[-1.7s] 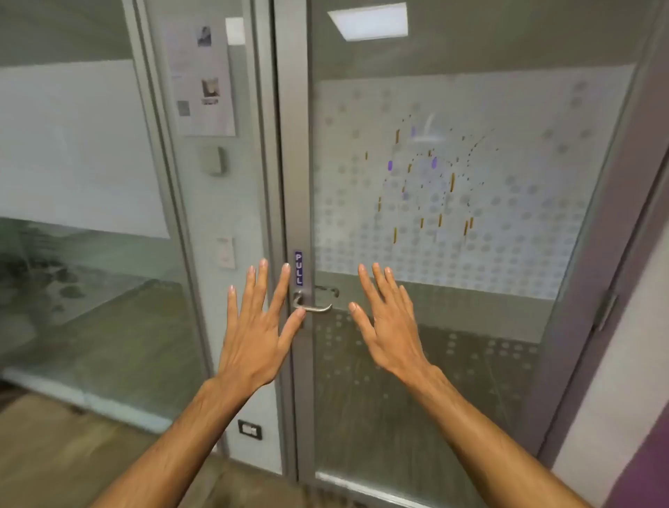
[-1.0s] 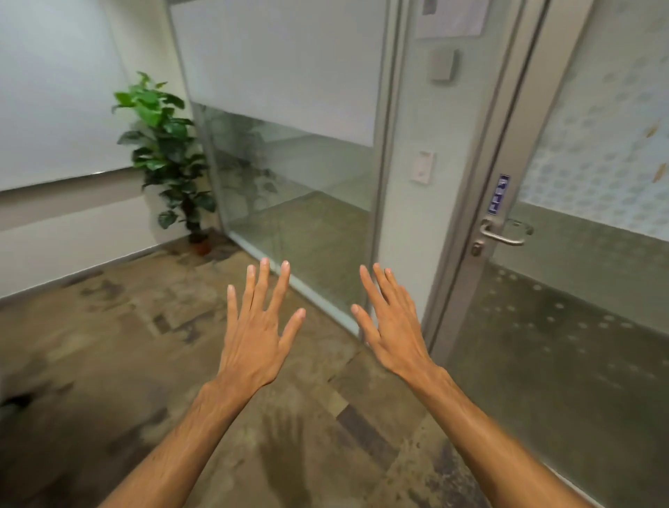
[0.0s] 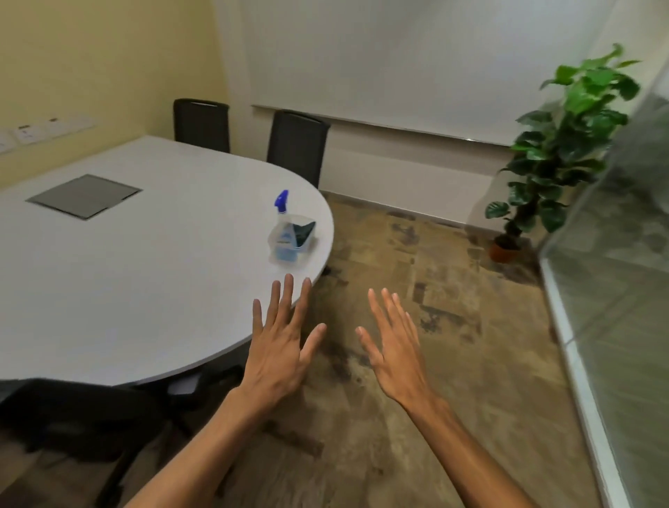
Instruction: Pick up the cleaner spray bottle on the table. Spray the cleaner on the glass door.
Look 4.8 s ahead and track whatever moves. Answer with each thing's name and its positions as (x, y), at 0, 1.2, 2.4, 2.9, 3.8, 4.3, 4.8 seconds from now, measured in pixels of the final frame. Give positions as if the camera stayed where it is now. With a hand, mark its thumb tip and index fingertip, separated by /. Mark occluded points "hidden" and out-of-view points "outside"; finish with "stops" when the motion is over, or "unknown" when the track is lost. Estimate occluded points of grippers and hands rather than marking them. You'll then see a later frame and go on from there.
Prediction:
spray bottle with blue nozzle: (284, 233) (284, 233) (286, 217) (295, 204) (325, 230) (389, 290) (468, 493)
left hand: (321, 322)/(302, 278) (264, 226)/(252, 211) (269, 213)/(253, 201) (278, 203)/(263, 190) (302, 212)/(304, 199) (371, 254)/(385, 238) (468, 408)/(500, 389)
right hand: (359, 325)/(370, 287) (278, 222)/(289, 208) (277, 203)/(290, 191) (290, 181)/(296, 169) (321, 198)/(327, 195) (391, 245)/(403, 251) (508, 438)/(522, 464)

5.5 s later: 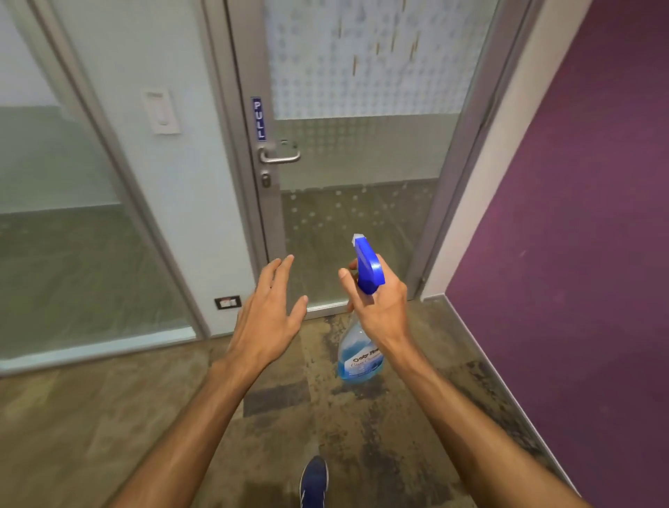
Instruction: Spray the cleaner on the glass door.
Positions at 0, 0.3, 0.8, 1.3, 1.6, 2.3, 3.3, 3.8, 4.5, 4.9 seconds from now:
spray bottle with blue nozzle: (363, 325) (381, 262) (402, 182) (427, 100) (425, 51) (367, 25) (392, 22) (433, 36) (418, 79) (423, 100)
left hand: (305, 293)/(289, 251) (336, 232)/(325, 196) (361, 159)/(352, 123) (384, 74)/(374, 34) (383, 22)/outside outside outside (393, 7)/outside (394, 37)/outside (397, 74)/(391, 35)
right hand: (345, 268)/(357, 276) (372, 211)/(380, 219) (395, 139)/(402, 145) (422, 47)/(426, 50) outside outside outside outside (414, 41)/(418, 34) (413, 64)/(417, 65)

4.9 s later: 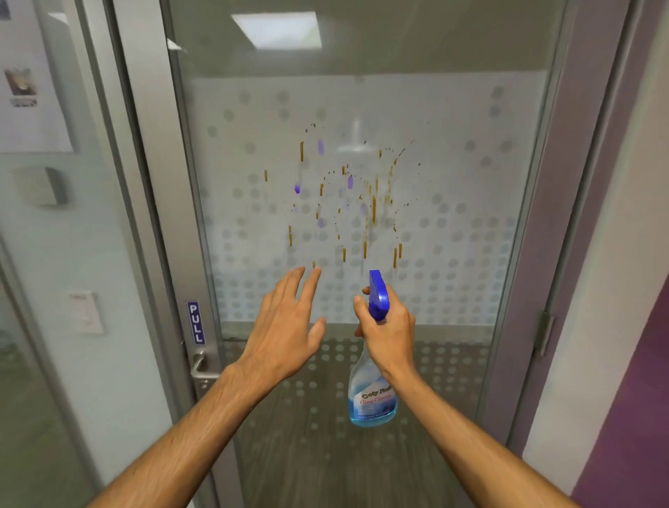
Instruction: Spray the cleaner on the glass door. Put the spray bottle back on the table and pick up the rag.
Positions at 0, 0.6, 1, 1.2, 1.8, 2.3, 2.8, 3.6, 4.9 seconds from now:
spray bottle with blue nozzle: (373, 359) (299, 445) outside outside outside hidden hidden hidden hidden
left hand: (323, 319)/(312, 267) (236, 451)/(215, 387) outside outside unknown
right hand: (357, 300)/(363, 303) (269, 409)/(278, 394) outside/(91, 478) outside unknown

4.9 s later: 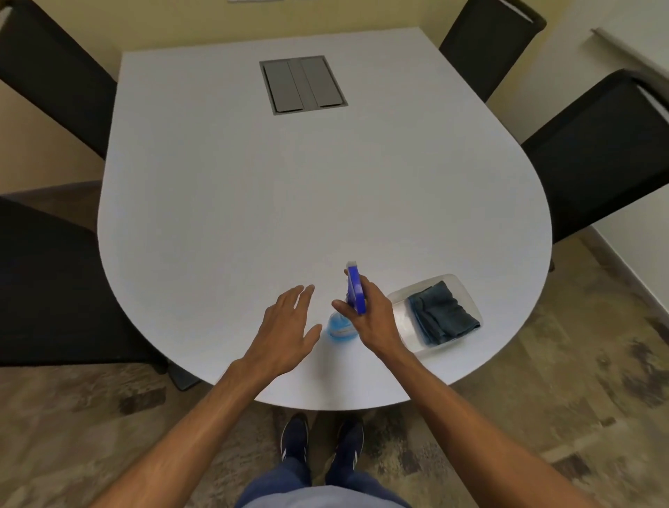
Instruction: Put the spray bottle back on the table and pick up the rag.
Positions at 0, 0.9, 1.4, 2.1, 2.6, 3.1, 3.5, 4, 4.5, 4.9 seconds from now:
dark teal rag: (442, 312) (442, 312) (442, 312) (433, 311) (423, 318) (425, 317) (440, 307) (455, 301) (460, 315) (449, 333)
left hand: (322, 321)/(310, 282) (332, 345)/(330, 317) (411, 356)/(404, 328) (429, 352)/(417, 330) (413, 353)/(408, 344) (413, 353)/(408, 346) (414, 354)/(409, 342) (457, 305)/(409, 279) (464, 306)/(442, 291) (472, 326)/(459, 305)
right hand: (335, 300)/(350, 279) (367, 332)/(386, 299) (420, 334)/(424, 318) (447, 309)/(447, 290) (435, 308)/(434, 290) (438, 308)/(434, 300) (452, 297)/(448, 287) (468, 290)/(471, 278) (477, 305)/(495, 289) (480, 342)/(472, 306)

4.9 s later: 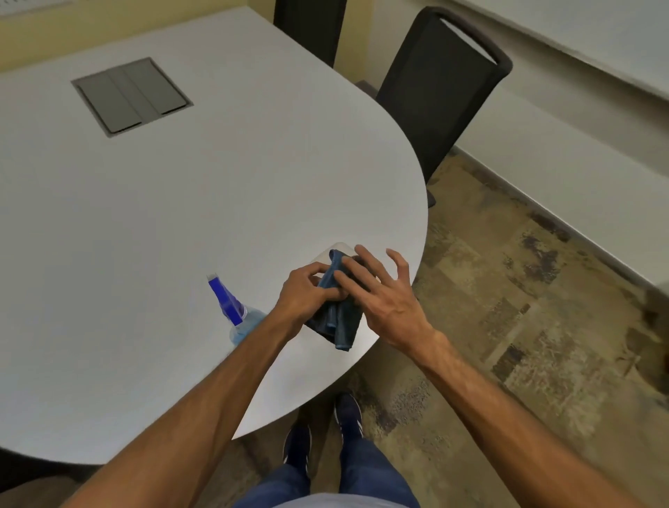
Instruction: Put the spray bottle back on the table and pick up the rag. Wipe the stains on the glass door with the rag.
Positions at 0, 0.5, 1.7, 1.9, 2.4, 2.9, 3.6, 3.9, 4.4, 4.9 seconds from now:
dark teal rag: (339, 302) (342, 319) outside outside hidden hidden hidden hidden hidden hidden
left hand: (348, 288)/(335, 272) (336, 304)/(351, 298) outside/(595, 485) outside unknown
right hand: (366, 299)/(343, 270) (373, 308)/(367, 293) outside outside unknown

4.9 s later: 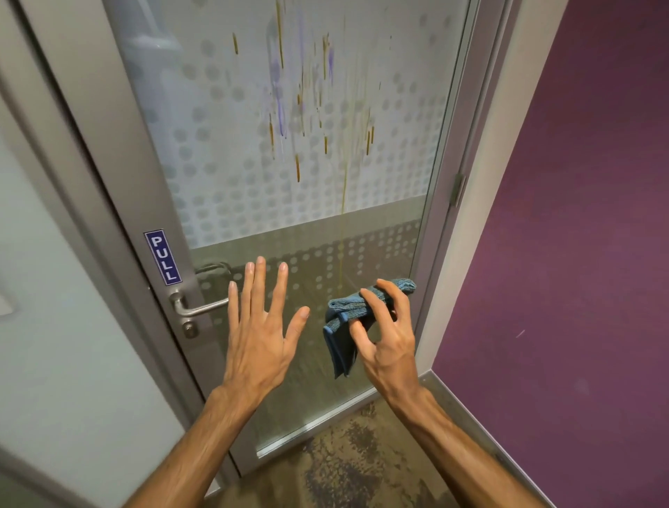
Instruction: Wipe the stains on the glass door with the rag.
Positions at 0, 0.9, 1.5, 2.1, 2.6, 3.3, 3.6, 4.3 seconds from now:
dark teal rag: (355, 319) (370, 288) (348, 300) (353, 251) (348, 262) (354, 211) (347, 230) (340, 190)
left hand: (302, 308)/(278, 266) (339, 277)/(324, 254) (328, 291)/(319, 273) (327, 270)/(316, 251) (320, 258)/(308, 238) (323, 233)/(308, 208) (321, 230)/(303, 204) (294, 209)/(272, 181)
right hand: (357, 317)/(363, 294) (370, 292)/(369, 281) (334, 310)/(334, 297) (335, 258)/(338, 241) (327, 274)/(330, 255) (331, 218)/(342, 196) (328, 250)/(324, 232) (312, 193)/(320, 171)

